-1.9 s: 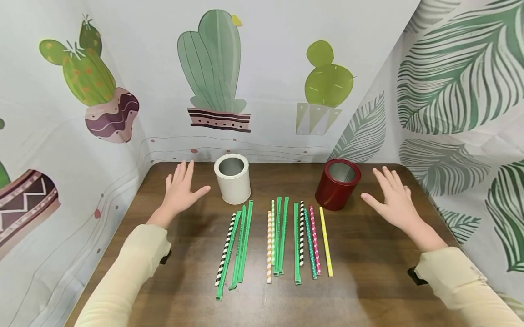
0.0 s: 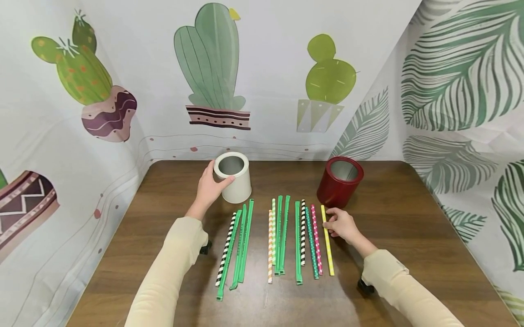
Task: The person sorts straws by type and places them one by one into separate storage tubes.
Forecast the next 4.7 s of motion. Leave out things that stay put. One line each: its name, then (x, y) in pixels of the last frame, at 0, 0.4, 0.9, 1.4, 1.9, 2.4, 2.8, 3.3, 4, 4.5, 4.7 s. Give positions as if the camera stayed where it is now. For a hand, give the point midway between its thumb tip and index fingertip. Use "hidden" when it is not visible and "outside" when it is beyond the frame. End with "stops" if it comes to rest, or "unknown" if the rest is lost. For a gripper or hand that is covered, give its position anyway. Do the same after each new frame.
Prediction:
yellow straw: (327, 240) (328, 239) (327, 238) (317, 222) (304, 201) (291, 170) (285, 145) (268, 135) (248, 156) (243, 163) (243, 163)
right hand: (326, 219) (324, 219) (322, 216) (313, 200) (301, 177) (293, 149) (294, 127) (279, 122) (258, 143) (251, 151) (248, 153)

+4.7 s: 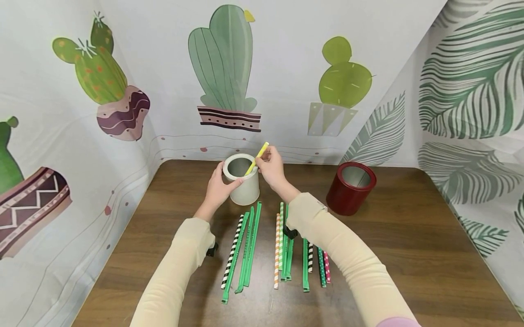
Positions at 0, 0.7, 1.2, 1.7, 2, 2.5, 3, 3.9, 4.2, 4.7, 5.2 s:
pink polka-dot straw: (327, 262) (327, 262) (327, 262) (327, 262) (327, 262) (327, 262) (327, 262) (331, 252) (332, 250) (332, 249) (329, 237)
right hand: (259, 155) (256, 166) (273, 184) (285, 198) (293, 203) (308, 210) (323, 217) (325, 224) (324, 224) (324, 223) (324, 208)

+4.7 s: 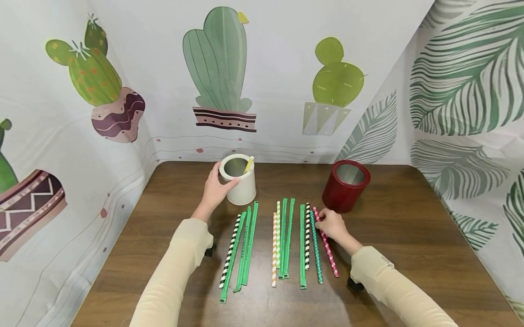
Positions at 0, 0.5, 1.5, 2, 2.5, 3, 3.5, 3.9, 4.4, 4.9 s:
pink polka-dot straw: (326, 242) (324, 228) (308, 187) (296, 166) (284, 140) (269, 144) (262, 151) (255, 158) (251, 163) (249, 165)
right hand: (320, 221) (320, 206) (314, 169) (306, 148) (296, 125) (280, 133) (272, 138) (265, 144) (258, 154) (252, 162)

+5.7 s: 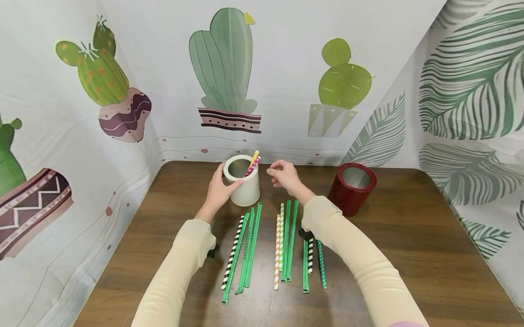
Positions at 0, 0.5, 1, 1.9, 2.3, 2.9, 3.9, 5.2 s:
teal polka-dot straw: (321, 253) (321, 253) (321, 253) (321, 253) (321, 253) (321, 253) (323, 250) (306, 206)
right hand: (269, 170) (277, 178) (286, 190) (306, 207) (314, 214) (318, 226) (316, 227) (304, 180)

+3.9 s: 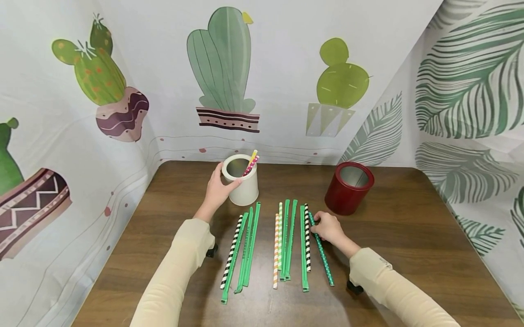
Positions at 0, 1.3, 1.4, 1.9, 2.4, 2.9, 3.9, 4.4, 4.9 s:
teal polka-dot straw: (321, 248) (304, 205) (301, 197) (285, 164) (277, 145) (266, 150) (254, 165) stops
right hand: (314, 225) (302, 179) (301, 173) (296, 145) (293, 131) (281, 136) (263, 154) (258, 160) (260, 165)

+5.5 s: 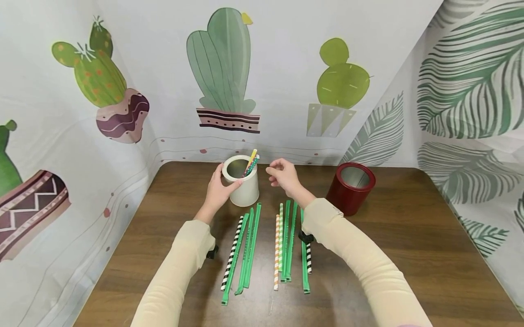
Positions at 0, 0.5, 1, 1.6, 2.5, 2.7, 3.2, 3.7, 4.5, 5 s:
black and white striped straw: (309, 253) (309, 253) (309, 253) (309, 253) (309, 253) (309, 242) (311, 243) (309, 241) (310, 229) (302, 205)
right hand: (269, 168) (281, 181) (289, 195) (300, 206) (308, 215) (308, 215) (309, 215) (309, 215) (308, 198) (306, 178)

